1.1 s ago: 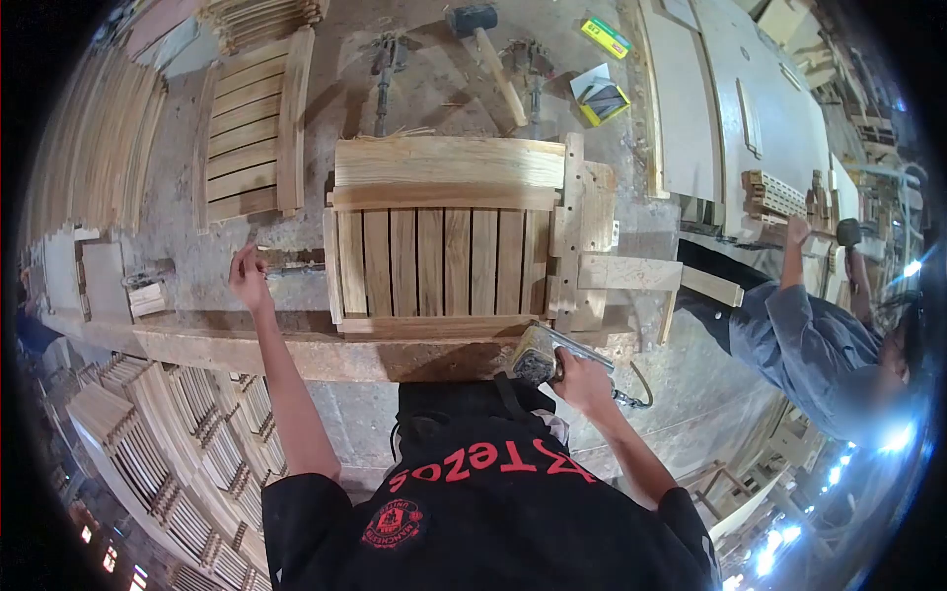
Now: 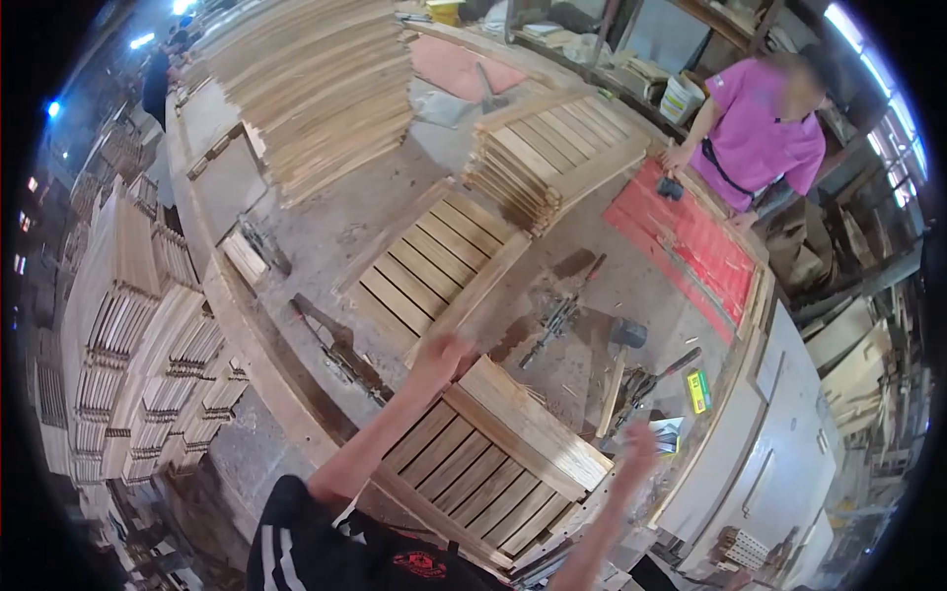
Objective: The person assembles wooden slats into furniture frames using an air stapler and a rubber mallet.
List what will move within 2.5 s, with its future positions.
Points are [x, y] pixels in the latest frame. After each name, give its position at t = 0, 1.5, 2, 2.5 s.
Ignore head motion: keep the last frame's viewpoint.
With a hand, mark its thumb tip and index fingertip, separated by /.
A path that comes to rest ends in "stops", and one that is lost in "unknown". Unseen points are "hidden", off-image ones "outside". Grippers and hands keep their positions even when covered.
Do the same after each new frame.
slatted wooden frame: [476, 476] [373, 366] outside outside
left hand: [467, 346]/[466, 361] [237, 337]/[260, 358] [151, 13]/[173, 4] [208, 14]/[214, 5]
right hand: [639, 434]/[636, 429] [497, 465]/[536, 440] [318, 293]/[333, 282] [351, 348]/[363, 346]

